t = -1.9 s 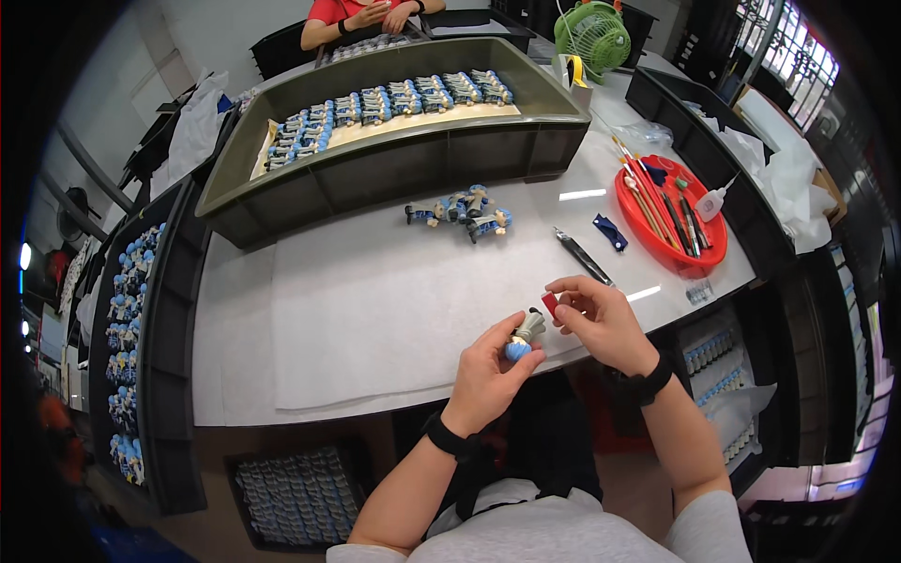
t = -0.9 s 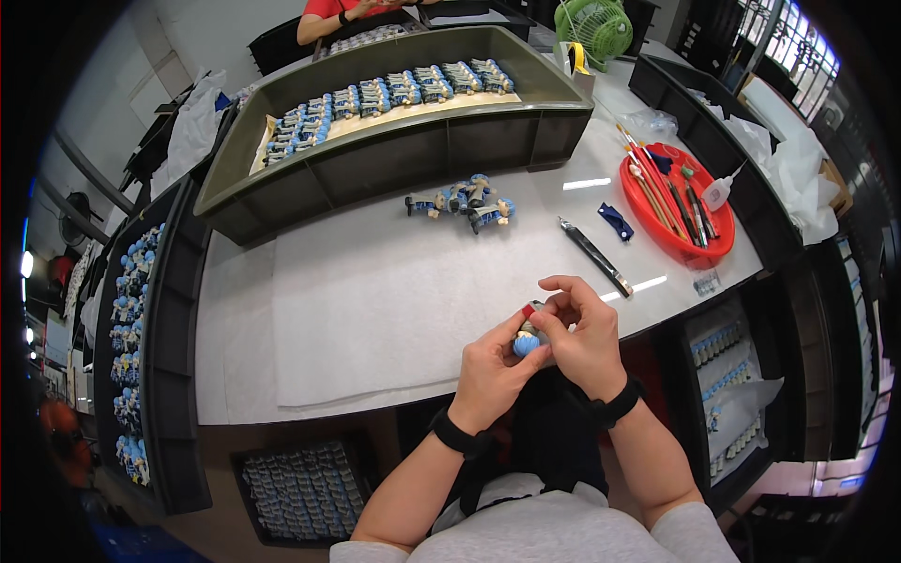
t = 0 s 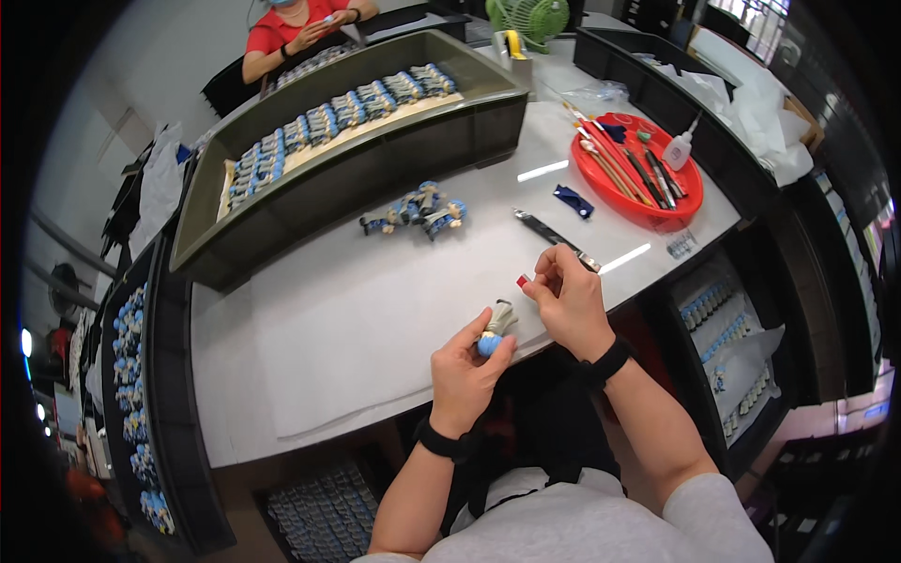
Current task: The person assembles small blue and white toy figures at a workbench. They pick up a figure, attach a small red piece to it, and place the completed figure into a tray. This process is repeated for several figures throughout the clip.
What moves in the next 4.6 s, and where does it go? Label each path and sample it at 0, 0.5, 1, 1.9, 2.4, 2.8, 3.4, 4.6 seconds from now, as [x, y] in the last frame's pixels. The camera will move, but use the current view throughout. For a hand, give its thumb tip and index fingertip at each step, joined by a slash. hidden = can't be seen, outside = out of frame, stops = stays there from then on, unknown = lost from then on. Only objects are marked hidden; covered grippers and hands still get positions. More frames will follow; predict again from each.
blue-haired toy figure: [496, 328] [484, 331] [498, 335] [748, 415] [734, 415] [731, 417] hidden hidden
small red piece: [522, 281] [601, 280] [512, 281] stops
blue-haired toy figure: [718, 380] [718, 380] [718, 380] [718, 380] [718, 380] [718, 380] [727, 374] [724, 343]
white foam liner sheet: [742, 363] [742, 363] [742, 363] [742, 363] [742, 363] [742, 363] [742, 363] [758, 354]
left hand: [508, 341]/[489, 311] [494, 341]/[477, 311] [505, 354]/[500, 318] [463, 343]/[455, 315] [457, 342]/[451, 318] [459, 342]/[453, 320] [460, 343]/[456, 322] [466, 344]/[462, 323]
right hand: [528, 284]/[541, 274] [616, 285]/[625, 272] [543, 324]/[535, 293] [748, 419]/[753, 418] [732, 422]/[737, 419] [733, 419]/[733, 415] [711, 386]/[720, 371] [711, 351]/[714, 336]

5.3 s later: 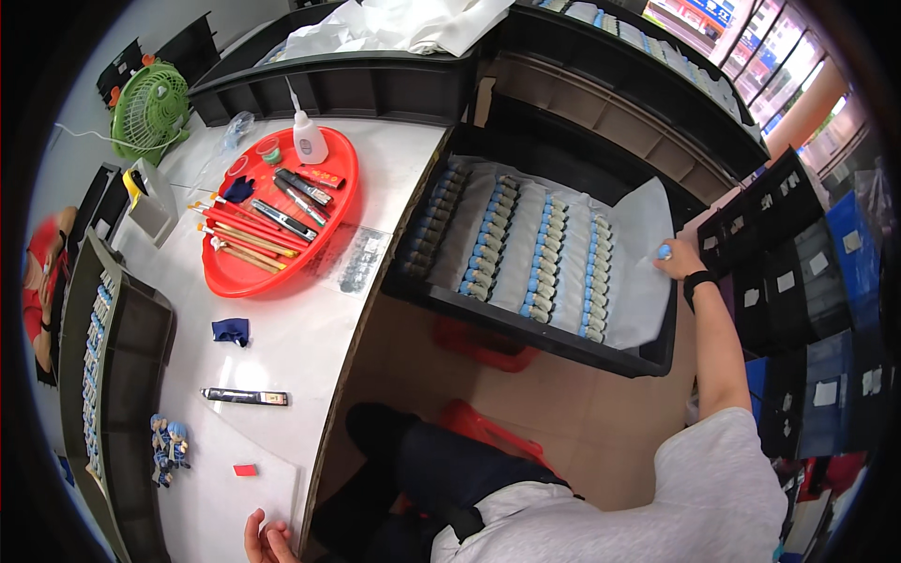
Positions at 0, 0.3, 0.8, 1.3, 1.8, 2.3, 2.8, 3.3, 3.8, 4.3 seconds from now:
blue-haired toy figure: [664, 253] [681, 254] [639, 302] [629, 312] [622, 291] [635, 271] [643, 257] [641, 245] [649, 237] [639, 241]
white foam liner sheet: [642, 260] [647, 283] [649, 274] [642, 273] [639, 267] [645, 255] [628, 281] [624, 285] [624, 295] [624, 295]
right hand: [658, 262]/[663, 252] [673, 261]/[677, 250] [634, 319]/[640, 315] [629, 327]/[631, 310] [623, 299]/[623, 279] [631, 283]/[637, 261] [635, 262]/[637, 264] [633, 253]/[636, 249] [642, 242]/[652, 242] [639, 244]/[644, 237]

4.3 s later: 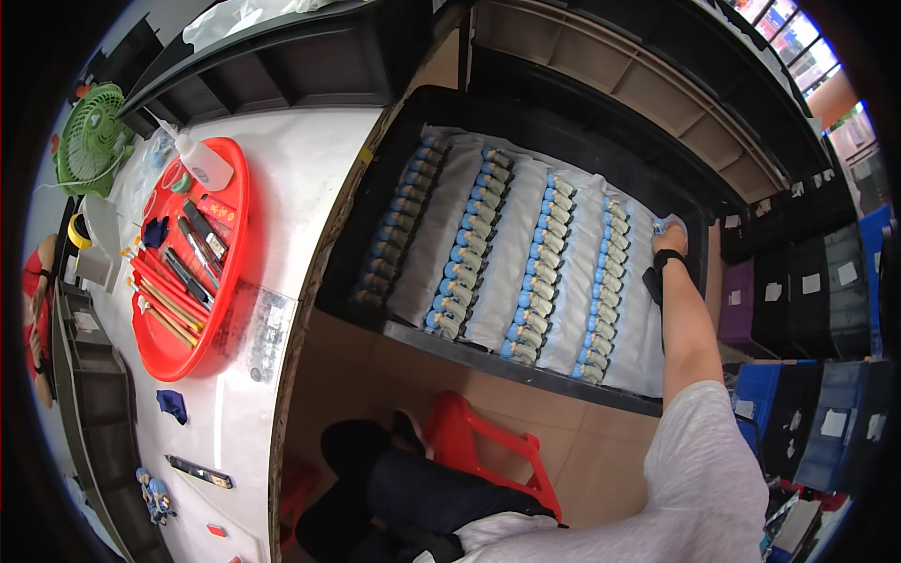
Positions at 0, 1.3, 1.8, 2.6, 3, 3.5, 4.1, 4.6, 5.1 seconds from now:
white foam liner sheet: [638, 293] [645, 302] [650, 308] [642, 312] stops
blue-haired toy figure: [157, 517] [157, 517] [157, 517] [157, 517] [157, 517] [157, 517] [157, 517] [158, 490] outside
left hand: outside outside/[236, 562] outside/[236, 562] outside/[236, 561] outside/[238, 561] outside/[250, 557] outside [170, 504]/[156, 485] outside
right hand: [660, 233]/[666, 224] [632, 304]/[648, 309] [626, 345]/[640, 357] [644, 282]/[645, 295] [628, 335]/[644, 344] [638, 318]/[647, 314] outside outside/[235, 558] outside

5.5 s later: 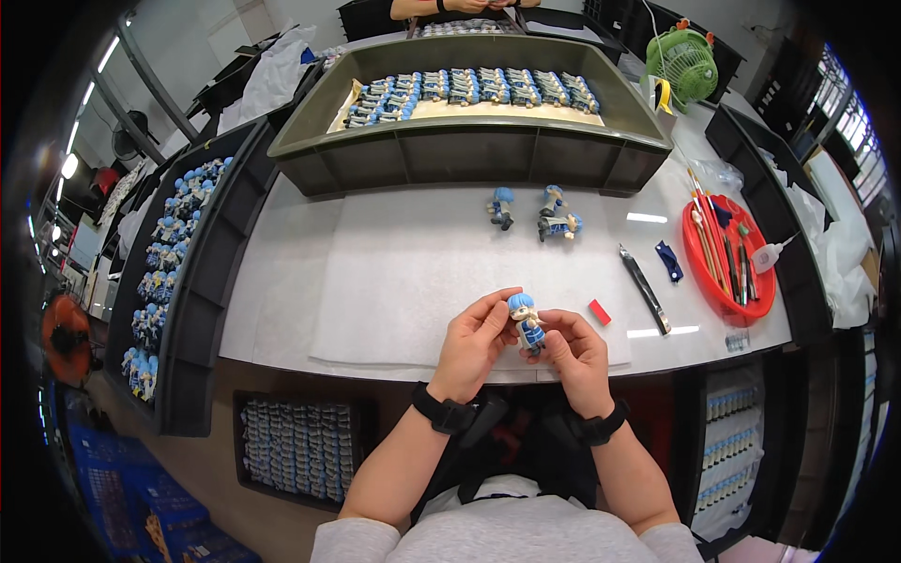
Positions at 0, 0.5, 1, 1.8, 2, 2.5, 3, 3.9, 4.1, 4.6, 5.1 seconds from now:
blue-haired toy figure: [527, 324] [524, 324] [524, 326] [525, 327] [525, 328] [521, 325] [527, 328] [517, 334] [502, 331] [501, 336] [699, 349]
left hand: [504, 303]/[519, 288] [501, 320]/[512, 289] [506, 326]/[514, 289] [499, 317]/[514, 291] [500, 314]/[515, 295] [494, 310]/[513, 290] [508, 321]/[513, 296] [503, 328]/[503, 286] [494, 327]/[493, 285] [474, 315]/[477, 295] [479, 311]/[477, 297]
right hand: [549, 334]/[538, 319] [526, 357]/[544, 317] [523, 361]/[547, 315] [561, 332]/[544, 323] [567, 328]/[539, 335] [550, 337]/[541, 325] [538, 353]/[558, 313] [545, 342]/[546, 321] [522, 353]/[527, 329] [520, 387]/[537, 359] [691, 382]/[701, 372]

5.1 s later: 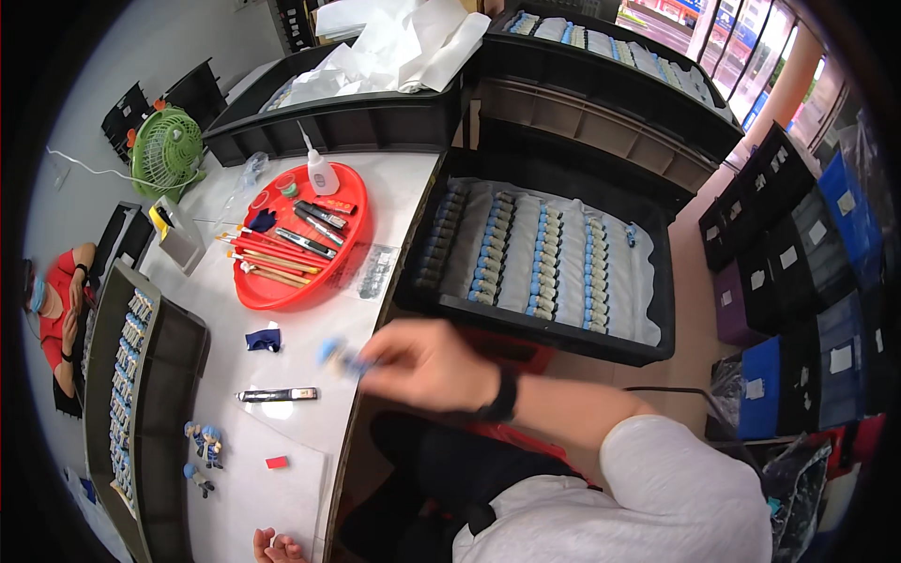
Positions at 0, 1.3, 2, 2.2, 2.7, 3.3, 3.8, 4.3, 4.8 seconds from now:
blue-haired toy figure: [346, 359] [639, 276] hidden hidden hidden hidden hidden hidden hidden
blue-haired toy figure: [213, 448] [213, 448] [213, 448] [213, 448] [210, 447] [241, 513] [281, 522] stops
left hand: [265, 548]/[261, 534] [265, 548]/[260, 540] [292, 545]/[277, 536] [294, 533]/[281, 525] [301, 523]/[291, 514] [273, 536]/[253, 515] stops
right hand: [380, 381]/[374, 364] [646, 269]/[646, 267] [623, 254]/[620, 253] [545, 226]/[542, 220] [231, 464]/[212, 462] [225, 513]/[226, 500] [287, 530]/[281, 516] [292, 528]/[270, 509] [306, 533]/[267, 503]

